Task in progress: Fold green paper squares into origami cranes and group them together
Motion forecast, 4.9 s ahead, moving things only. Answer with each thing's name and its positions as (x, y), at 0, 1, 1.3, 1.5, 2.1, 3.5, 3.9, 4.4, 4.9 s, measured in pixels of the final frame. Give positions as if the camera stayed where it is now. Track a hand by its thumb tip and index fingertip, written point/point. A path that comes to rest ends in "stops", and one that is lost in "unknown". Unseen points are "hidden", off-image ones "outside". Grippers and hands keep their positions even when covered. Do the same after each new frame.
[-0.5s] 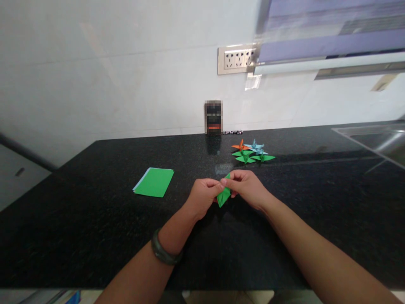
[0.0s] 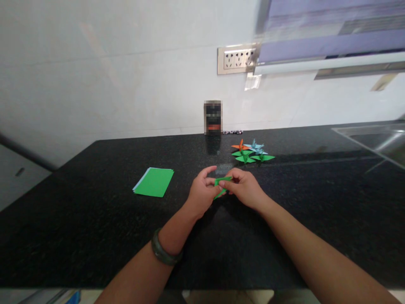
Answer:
partly folded green origami paper: (221, 187) (224, 183) (221, 178) (220, 179) (219, 182) (219, 179) stops
left hand: (228, 185)/(216, 168) (227, 180)/(225, 184) (220, 176)/(219, 179) (220, 176)/(219, 180) (217, 177)/(217, 186) (221, 176)/(221, 180) (218, 175)/(219, 179) (222, 182)/(221, 174) (213, 175)/(215, 175)
right hand: (220, 182)/(224, 183) (221, 175)/(224, 183) (218, 178)/(223, 181) (216, 181)/(224, 186) (219, 176)/(223, 182) (223, 179)/(224, 173) (227, 178)/(221, 173) (226, 178)/(223, 175) (225, 184)/(220, 173)

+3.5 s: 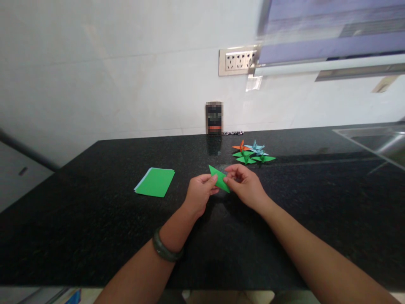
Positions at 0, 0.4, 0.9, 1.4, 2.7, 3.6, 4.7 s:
left hand: (222, 177)/(222, 181) (219, 175)/(220, 180) (222, 182)/(222, 174) (214, 175)/(216, 175) (217, 177)/(220, 178) (226, 187)/(228, 183) (226, 190)/(227, 182)
right hand: (224, 179)/(225, 174) (228, 179)/(222, 173) (226, 178)/(224, 175) (226, 184)/(221, 173) (225, 182)/(215, 180) stops

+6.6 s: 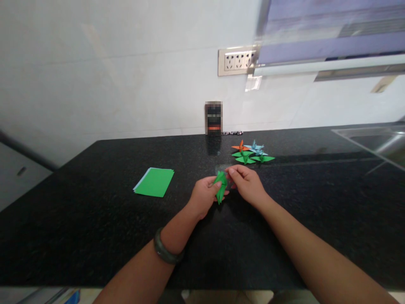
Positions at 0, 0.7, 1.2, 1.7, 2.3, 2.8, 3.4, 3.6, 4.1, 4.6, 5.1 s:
partly folded green origami paper: (221, 186) (219, 183) (219, 185) (220, 184) (221, 186) (223, 186) (226, 193) (225, 190) (223, 189) (223, 193) (223, 193)
left hand: (225, 182)/(227, 180) (219, 177)/(224, 182) (217, 177)/(223, 181) (226, 182)/(223, 175) (227, 183)/(227, 180) (226, 187)/(228, 188) (231, 194)/(231, 190) (230, 188)/(227, 180) (229, 187)/(228, 191) (232, 194)/(232, 197) (231, 194)/(231, 196)
right hand: (228, 171)/(225, 175) (220, 181)/(221, 182) (219, 186)/(221, 185) (221, 182)/(223, 185) (223, 181)/(225, 185) (225, 179)/(223, 180) (221, 183)/(224, 187) (220, 184)/(221, 183) (222, 182)/(224, 184) (222, 185)/(221, 184) (223, 181)/(224, 185)

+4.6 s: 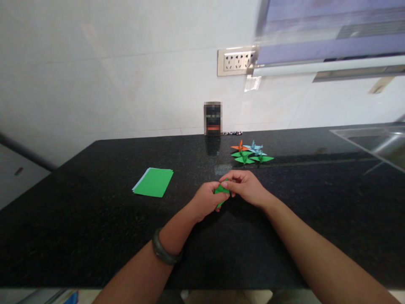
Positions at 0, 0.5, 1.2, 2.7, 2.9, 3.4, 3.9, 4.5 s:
partly folded green origami paper: (221, 193) (222, 193) (223, 196) (216, 181) (221, 185) (225, 192) (225, 197) (221, 183)
left hand: (231, 194)/(231, 197) (230, 194)/(230, 196) (230, 187)/(230, 196) (222, 179)/(208, 163) (225, 184)/(225, 178) (229, 189)/(231, 192) (231, 196)/(234, 197) (220, 180)/(219, 188)

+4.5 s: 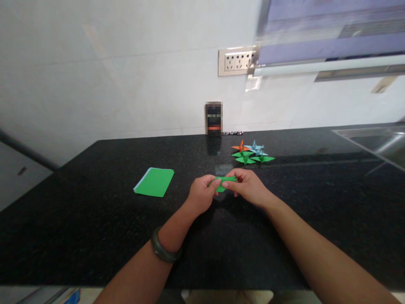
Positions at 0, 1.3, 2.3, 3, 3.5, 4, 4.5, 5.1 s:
partly folded green origami paper: (222, 183) (216, 182) (210, 178) (216, 189) (213, 190) (220, 174) stops
left hand: (221, 180)/(220, 188) (209, 168)/(214, 174) (212, 170)/(210, 180) (220, 176)/(216, 185) (201, 167)/(209, 184) (222, 177)/(222, 183) (220, 176)/(219, 179) (219, 177)/(219, 177)
right hand: (222, 183)/(226, 183) (214, 192)/(221, 202) (215, 187)/(222, 200) (218, 184)/(225, 195) (214, 193)/(221, 198) (221, 178)/(226, 186) (221, 178)/(224, 183) (222, 179)/(223, 182)

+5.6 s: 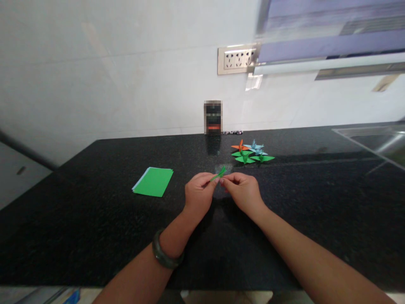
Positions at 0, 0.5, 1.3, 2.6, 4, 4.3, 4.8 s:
left hand: (218, 178)/(221, 178) (217, 178)/(221, 178) (218, 182)/(221, 184) (221, 178)/(222, 182) (223, 183)/(219, 188) (219, 179)/(214, 180) (223, 181)/(223, 180)
right hand: (221, 179)/(220, 182) (221, 180)/(221, 184) (223, 181)/(223, 186) (218, 179)/(222, 178) (221, 180)/(226, 184) (224, 178)/(225, 173) (222, 179)/(222, 176)

